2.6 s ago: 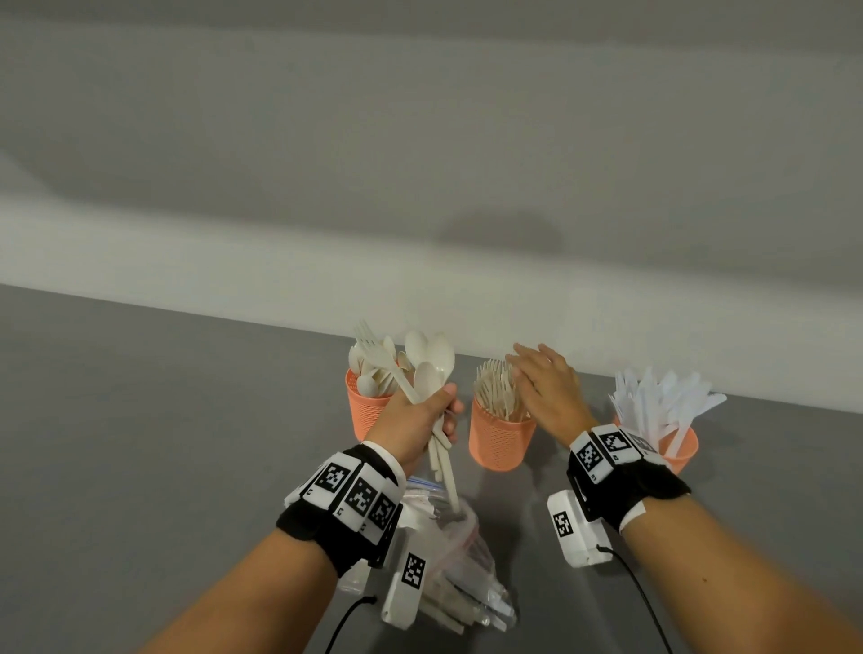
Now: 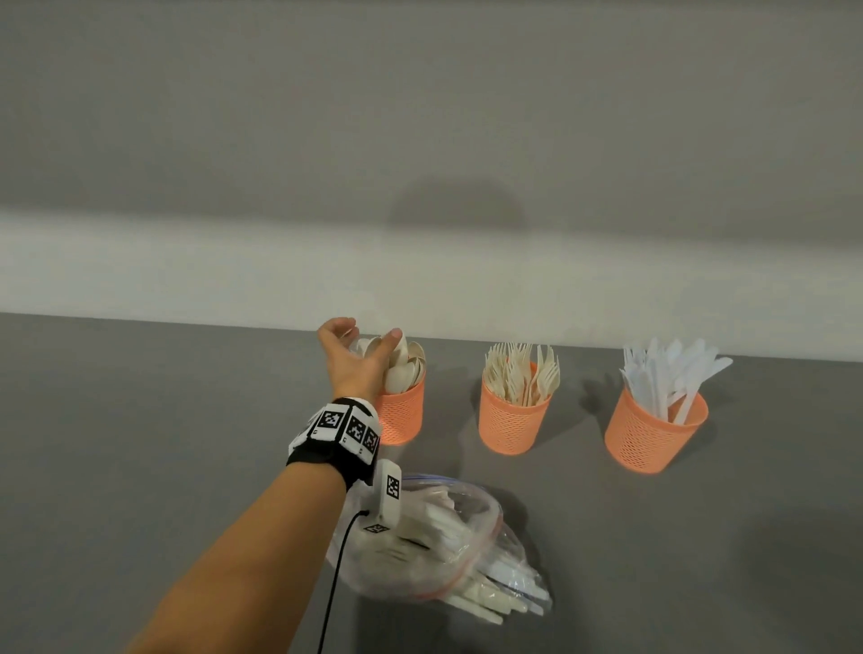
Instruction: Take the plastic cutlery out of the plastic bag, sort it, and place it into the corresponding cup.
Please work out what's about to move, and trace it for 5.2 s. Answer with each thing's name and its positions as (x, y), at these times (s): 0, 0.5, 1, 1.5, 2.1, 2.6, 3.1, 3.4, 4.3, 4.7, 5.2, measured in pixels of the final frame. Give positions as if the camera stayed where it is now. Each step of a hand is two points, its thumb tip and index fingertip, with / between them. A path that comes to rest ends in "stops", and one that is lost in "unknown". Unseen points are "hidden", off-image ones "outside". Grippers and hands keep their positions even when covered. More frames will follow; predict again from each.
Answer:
clear plastic zip bag: (431, 539) (431, 539) (431, 540) (418, 544) (452, 547) (452, 547) (491, 575) (486, 559) (399, 516) stops
large bunch of mixed plastic cutlery: (458, 560) (458, 560) (458, 560) (411, 538) (458, 537) (499, 520) (522, 510) (568, 487) (509, 507) (476, 465) (488, 450)
left hand: (397, 331)/(354, 319) (415, 325)/(396, 293) (381, 535)/(371, 523) (364, 534)/(380, 493) (415, 516)/(430, 487) (413, 497)/(436, 495) (466, 524)/(474, 446) (443, 506)/(453, 478) (549, 521)/(550, 524) (514, 449)/(525, 449) (495, 425)/(531, 438)

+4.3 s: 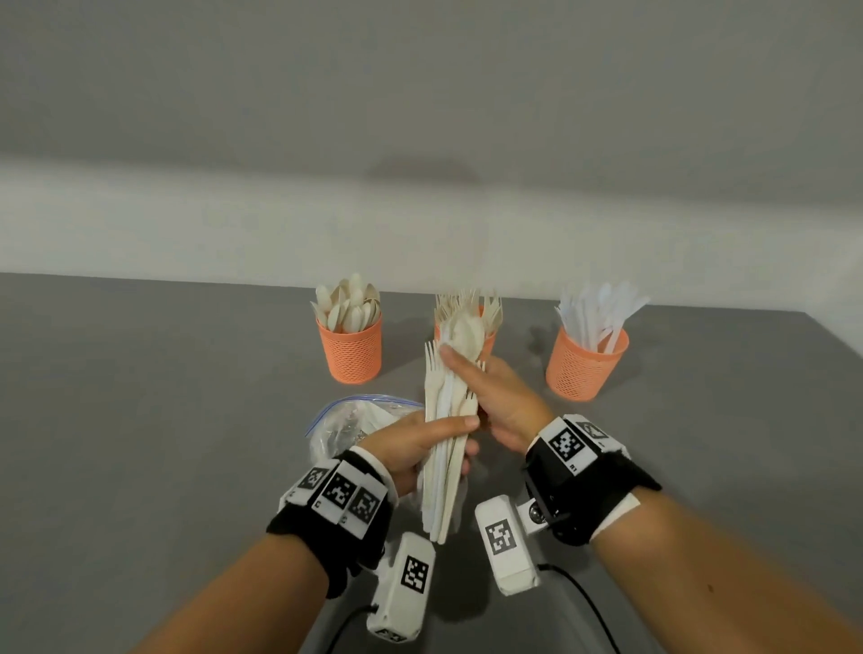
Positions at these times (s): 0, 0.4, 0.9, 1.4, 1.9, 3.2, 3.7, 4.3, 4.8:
large bunch of mixed plastic cutlery: (449, 418) (422, 385) (434, 373) (439, 368) (444, 362) (458, 350) (440, 344) (424, 341) (439, 327)
few white plastic knives: hidden hidden hidden (482, 356) (492, 352) hidden hidden (499, 312) (463, 294)
left hand: (480, 423)/(483, 429) (454, 368)/(466, 372) (439, 350)/(472, 364) (454, 352)/(468, 344) (476, 362)/(483, 341) (484, 342)/(496, 334) (469, 332)/(477, 318) (456, 349)/(453, 340) (459, 363)/(461, 337)
right hand: (439, 347)/(428, 359) (432, 402)/(436, 381) (446, 390)/(455, 396) (484, 370)/(466, 358) (482, 380)/(478, 364) (476, 372)/(476, 346) (477, 350)/(463, 350) (483, 336)/(492, 350) (437, 317)/(438, 333)

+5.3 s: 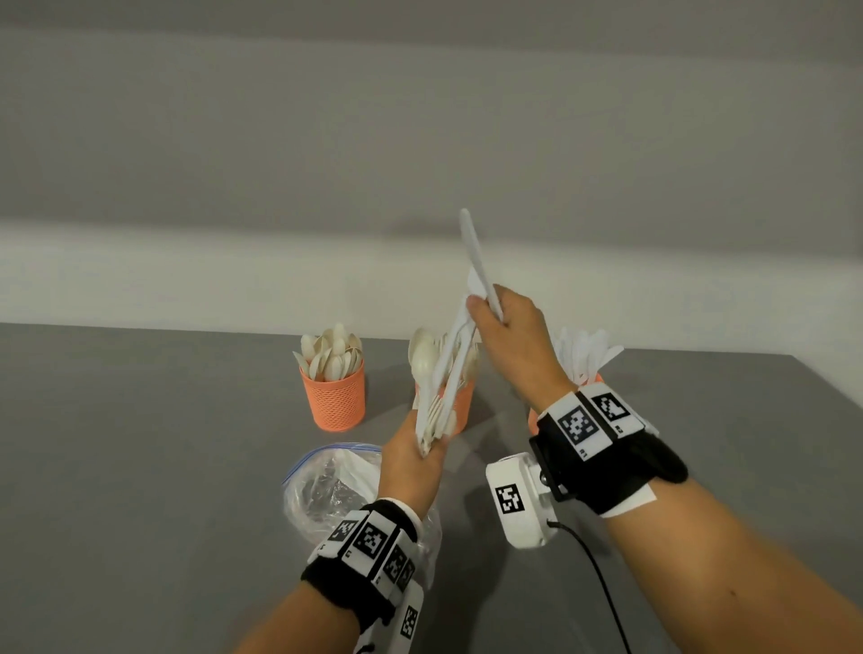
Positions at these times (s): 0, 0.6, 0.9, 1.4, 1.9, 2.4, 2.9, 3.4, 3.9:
large bunch of mixed plastic cutlery: (434, 394) (442, 397) (445, 393) (442, 392) (435, 369) (431, 388) (465, 403) (425, 391) (411, 389)
few white plastic knives: (479, 276) (616, 316) (580, 330) (565, 363) hidden hidden hidden hidden hidden
single white plastic knife: hidden hidden hidden hidden hidden (515, 286) (588, 365) hidden hidden
cream plastic spoon: hidden (468, 418) (476, 412) (475, 404) (463, 410) (453, 416) (501, 416) (461, 393) (473, 370)
left hand: (444, 430)/(439, 402) (463, 424)/(457, 404) (470, 417)/(468, 399) (467, 408)/(468, 392) (454, 412)/(443, 367) (448, 424)/(441, 395) (487, 423)/(494, 410) (447, 401)/(450, 384) (437, 416)/(447, 418)
right hand: (472, 293)/(488, 323) (613, 326)/(613, 338) (576, 341)/(579, 336) (591, 342)/(571, 343) (410, 357)/(456, 375) (553, 211)/(557, 243) (596, 350)/(598, 364) (454, 411)/(453, 410) (475, 362)/(468, 375)

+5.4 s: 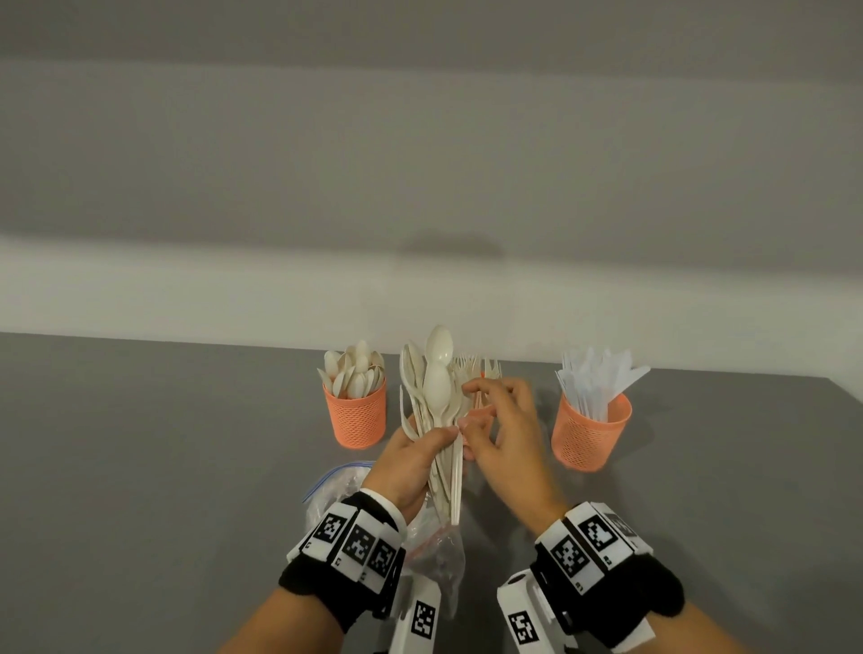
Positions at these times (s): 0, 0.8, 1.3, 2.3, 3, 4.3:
large bunch of mixed plastic cutlery: (436, 411) (434, 410) (425, 407) (406, 395) (425, 399) (364, 381)
bunch of cream plastic forks: hidden hidden hidden (476, 375) (466, 323) (489, 327)
left hand: (455, 429)/(469, 417) (450, 439)/(472, 423) (443, 404)/(458, 389) (437, 401)/(445, 394) (449, 428)/(454, 441) (399, 379)/(392, 378)
right hand: (463, 415)/(459, 385) (442, 414)/(446, 408) (439, 415)/(428, 415) (450, 388)/(446, 379) (455, 321)/(444, 312) (464, 324)/(487, 290)

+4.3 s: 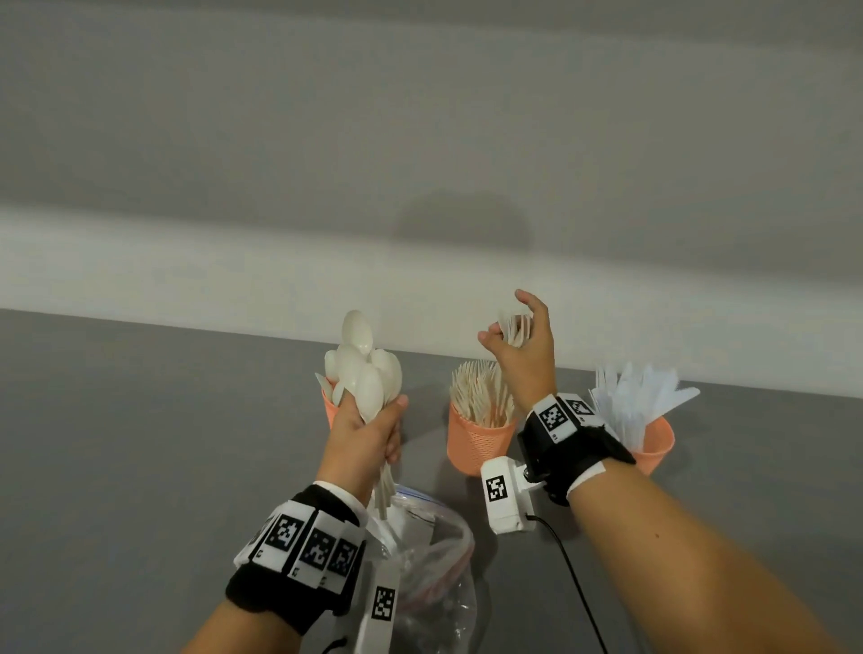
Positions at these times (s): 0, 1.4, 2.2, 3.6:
large bunch of mixed plastic cutlery: (365, 395) (406, 349) (391, 317) (353, 386)
bunch of cream plastic forks: (512, 337) (496, 384) stops
left hand: (406, 396)/(398, 391) (384, 384)/(391, 366) (362, 381)/(341, 345) (297, 417)/(295, 410)
right hand: (484, 332)/(513, 294) (383, 327)/(389, 319) (385, 274)/(405, 279) (355, 364)/(360, 345)

